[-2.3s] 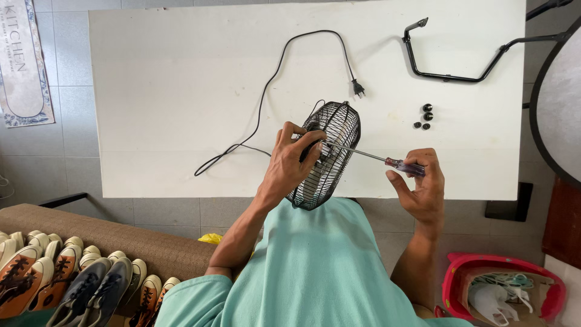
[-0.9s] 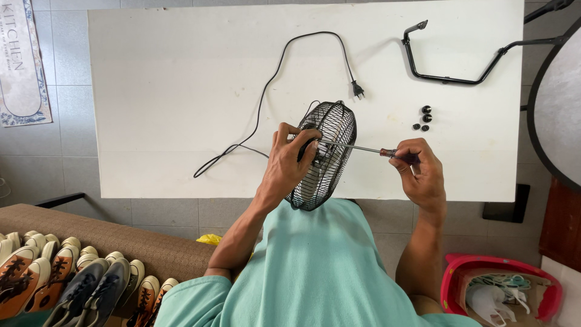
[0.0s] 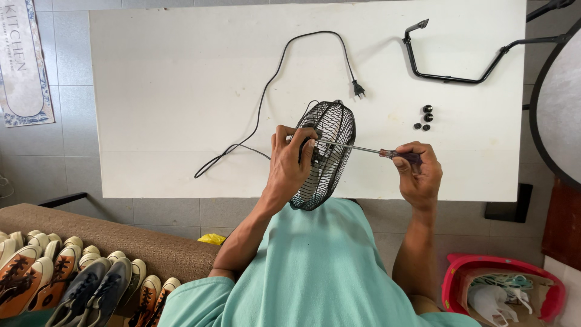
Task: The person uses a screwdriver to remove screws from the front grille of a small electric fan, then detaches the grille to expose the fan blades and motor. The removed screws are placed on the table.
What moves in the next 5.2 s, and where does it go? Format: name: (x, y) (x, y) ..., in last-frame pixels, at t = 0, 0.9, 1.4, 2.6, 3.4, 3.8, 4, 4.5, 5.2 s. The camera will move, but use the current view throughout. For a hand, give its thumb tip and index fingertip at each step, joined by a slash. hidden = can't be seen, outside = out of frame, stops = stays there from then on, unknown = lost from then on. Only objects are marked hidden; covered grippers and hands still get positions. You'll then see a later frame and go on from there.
purple-handled screwdriver: (373, 151) (368, 130) (357, 131) (334, 126) stops
small silver screw: (320, 143) hidden hidden (310, 138) (309, 138) (313, 141) (315, 144) (348, 160) (341, 166)
left hand: (313, 141)/(315, 136) (313, 141)/(315, 136) (311, 142)/(313, 135) (308, 142)/(305, 132) (305, 146)/(302, 135) (303, 145)/(301, 136) (301, 145)/(300, 136) (294, 143)/(293, 137) (293, 143)/(292, 137)
right hand: (395, 158)/(401, 151) (372, 143)/(375, 137) (358, 144)/(364, 138) (312, 144)/(311, 133) (309, 144)/(313, 138) (314, 147)/(317, 139) (325, 148)/(325, 141) (355, 159)/(347, 156) (342, 171)/(339, 162)

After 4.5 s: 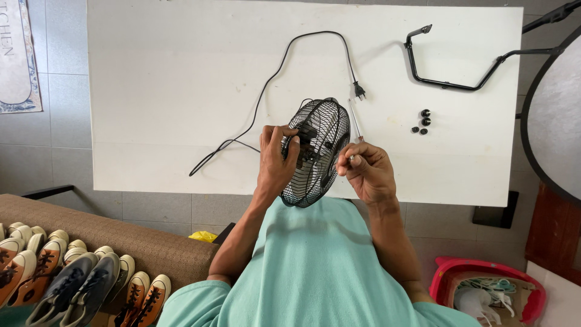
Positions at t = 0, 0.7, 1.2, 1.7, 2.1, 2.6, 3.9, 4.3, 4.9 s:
small silver screw: (350, 159) (344, 164) (334, 162) (346, 178) hidden hidden (362, 148) hidden hidden
left hand: (296, 140)/(295, 134) (295, 141)/(294, 135) (294, 139)/(293, 134) (293, 139)/(292, 135) (293, 139)/(293, 135) (292, 138)/(291, 133) (293, 138)/(291, 133) (301, 138)/(283, 123) (318, 148)/(285, 117)
right hand: (357, 158)/(350, 155) (344, 170)/(342, 161) (339, 167)/(340, 159) (348, 178)/(379, 166) (364, 152)/(362, 138) (367, 141)/(363, 112) (397, 130)/(351, 107) (373, 142)/(369, 139) (400, 152)/(397, 147)

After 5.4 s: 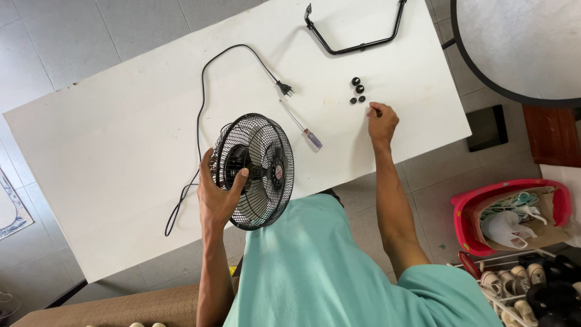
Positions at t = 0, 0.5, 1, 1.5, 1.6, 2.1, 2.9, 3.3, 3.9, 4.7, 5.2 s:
small black electric fan: (254, 172) (252, 170) (249, 170) (239, 174) (238, 173) (235, 172) (248, 170) (253, 168) stops
left hand: (247, 171)/(210, 151) (247, 171)/(209, 150) (239, 173)/(208, 150) (215, 176)/(191, 155) (212, 176)/(188, 156) (202, 171)/(185, 156) (198, 156)/(202, 142) (209, 159)/(209, 143) (211, 153)/(211, 137) (224, 169)/(207, 147) (231, 176)/(221, 145)
right hand: (372, 108)/(371, 105) (371, 100)/(372, 98) (330, 120)/(330, 117) (281, 148)/(279, 140) (279, 149)/(278, 140) (275, 147)/(273, 140) (289, 158)/(286, 163) (294, 164)/(286, 170) (293, 170)/(287, 176) (289, 170)/(280, 180) (292, 174)/(288, 189)

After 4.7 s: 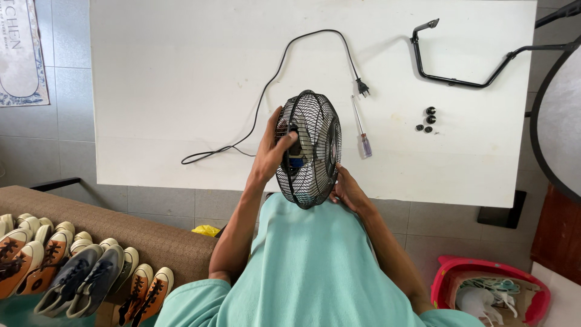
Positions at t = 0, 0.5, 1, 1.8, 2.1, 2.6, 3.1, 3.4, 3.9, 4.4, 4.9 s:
purple-handled screwdriver: (360, 127) (360, 127) (362, 129) (370, 130) (360, 152) (340, 159) (343, 162) (342, 163) (342, 162) (346, 165) (353, 170)
left hand: (293, 135)/(280, 108) (300, 144)/(300, 111) (298, 148)/(300, 116) (291, 146)/(295, 117) (292, 147)/(296, 119) (292, 151)/(297, 124) (293, 154)/(298, 126) (294, 155)/(299, 129) (295, 154)/(300, 128) (300, 157)/(305, 129) (305, 161)/(308, 131)
right hand: (337, 163)/(321, 168) (335, 168)/(324, 180) (363, 147)/(367, 156) (371, 140)/(375, 143) (363, 156)/(358, 159) (348, 166)/(352, 163) (352, 170)/(357, 167) (351, 172)/(356, 168) (350, 171)/(356, 167) (356, 175)/(360, 170) (368, 173)/(359, 180)

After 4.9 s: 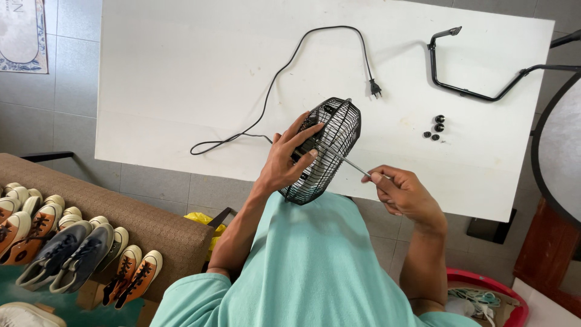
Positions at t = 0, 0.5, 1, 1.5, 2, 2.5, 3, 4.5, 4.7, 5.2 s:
purple-handled screwdriver: (360, 170) (366, 169) (369, 172) (368, 171) (368, 170) (370, 171) (383, 175) (376, 168) stops
left hand: (312, 156)/(318, 127) (321, 162)/(328, 133) (325, 165)/(331, 133) (327, 163)/(331, 132) (326, 163)/(321, 139) (327, 162)/(323, 146) (333, 162)/(329, 148) (323, 157)/(317, 148) stops
right hand: (375, 174)/(363, 181) (387, 173)/(368, 175) (382, 176)/(367, 173) (378, 183)/(370, 170) (391, 179)/(369, 170) (387, 179)/(372, 171) (420, 182)/(399, 175) (383, 175)/(389, 167) (384, 170)/(391, 171) (394, 182)/(398, 177)

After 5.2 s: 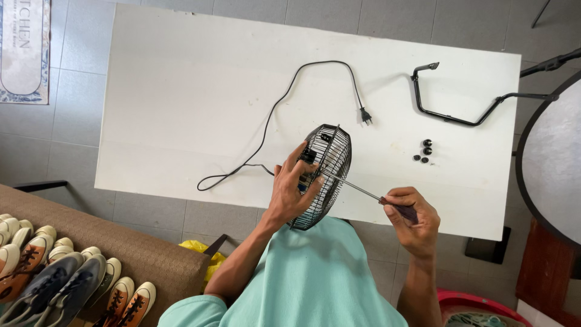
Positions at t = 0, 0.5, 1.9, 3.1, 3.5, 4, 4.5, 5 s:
left hand: (319, 181)/(315, 172) (320, 181)/(315, 172) (320, 181)/(315, 171) (321, 179)/(315, 171) (320, 177)/(314, 170) (320, 178)/(315, 170) (322, 179)/(313, 157) (323, 178)/(313, 154)
right hand: (386, 205)/(390, 200) (410, 188)/(386, 211) (386, 205)/(399, 203) (398, 189)/(393, 204) (387, 196)/(389, 197) (379, 197)/(393, 195) (384, 202)/(389, 190) (394, 189)/(376, 207)

